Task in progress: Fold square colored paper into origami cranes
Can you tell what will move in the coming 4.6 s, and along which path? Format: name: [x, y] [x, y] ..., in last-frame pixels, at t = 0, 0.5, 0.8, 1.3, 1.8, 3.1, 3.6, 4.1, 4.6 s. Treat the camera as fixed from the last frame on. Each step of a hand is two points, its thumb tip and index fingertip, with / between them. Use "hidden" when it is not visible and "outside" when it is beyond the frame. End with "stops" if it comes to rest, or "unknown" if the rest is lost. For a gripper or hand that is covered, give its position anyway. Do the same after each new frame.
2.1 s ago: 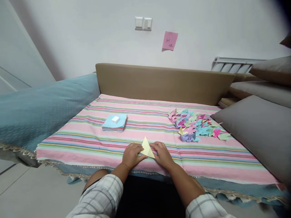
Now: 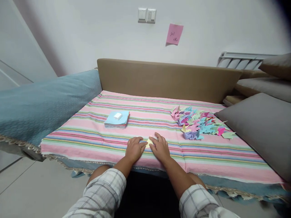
left hand: [145, 146]/[148, 143] [144, 147]/[144, 145] [143, 147]/[144, 145] [144, 149]/[145, 146] [145, 149]/[145, 145] [142, 148]/[145, 144] [141, 147]/[145, 140] [143, 149]/[144, 147] [143, 146]/[144, 147]
right hand: [151, 143]/[149, 137] [149, 144]/[150, 138] [153, 143]/[150, 138] [153, 145]/[152, 141] [157, 146]/[152, 148] [149, 152]/[151, 138] [153, 155]/[152, 142] [154, 154]/[152, 141] [157, 142]/[154, 144]

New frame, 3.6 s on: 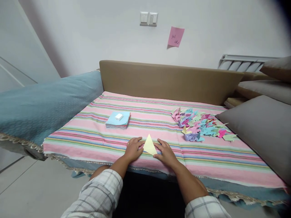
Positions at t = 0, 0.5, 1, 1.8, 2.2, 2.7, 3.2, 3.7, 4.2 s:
yellow origami paper: [150, 146] [150, 146] [148, 142] [148, 150] [150, 150] [153, 147] [153, 149] [156, 136] [150, 143]
left hand: [142, 148]/[146, 141] [144, 150]/[144, 148] [144, 147]/[144, 148] [145, 148]/[147, 139] [149, 145]/[150, 146] [138, 144]/[139, 145] [140, 150]/[144, 149] [142, 135]/[141, 139] [140, 137]/[140, 139]
right hand: [154, 156]/[153, 143] [154, 155]/[153, 142] [157, 143]/[154, 145] [153, 144]/[155, 142] [155, 144]/[156, 142] [166, 142]/[166, 140] [164, 144]/[161, 144] [168, 143]/[166, 142] [159, 143]/[157, 139]

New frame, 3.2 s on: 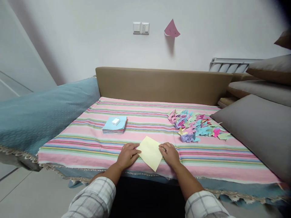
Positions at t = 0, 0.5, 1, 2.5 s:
yellow origami paper: [151, 153] [153, 139] [147, 146] [150, 147]
left hand: [138, 154]/[142, 153] [138, 139]/[138, 143] [137, 141]/[137, 143] [141, 157]/[147, 152]
right hand: [161, 147]/[159, 147] [165, 145]/[163, 145] [157, 146]/[155, 142] [154, 148]/[151, 147]

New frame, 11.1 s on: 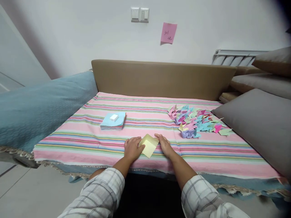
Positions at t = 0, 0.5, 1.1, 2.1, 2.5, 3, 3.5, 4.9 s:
left hand: [143, 145]/[143, 140] [144, 146]/[145, 140] [143, 152]/[147, 143] [144, 150]/[146, 143] [144, 150]/[146, 143] [144, 151]/[145, 144] [141, 150]/[141, 150] [139, 149]/[143, 143]
right hand: [160, 134]/[153, 137] [156, 137]/[149, 142] [155, 139]/[150, 141] [153, 146]/[149, 143] [157, 147]/[152, 146] [161, 149]/[155, 148] [160, 149]/[155, 149] [153, 154]/[151, 152]

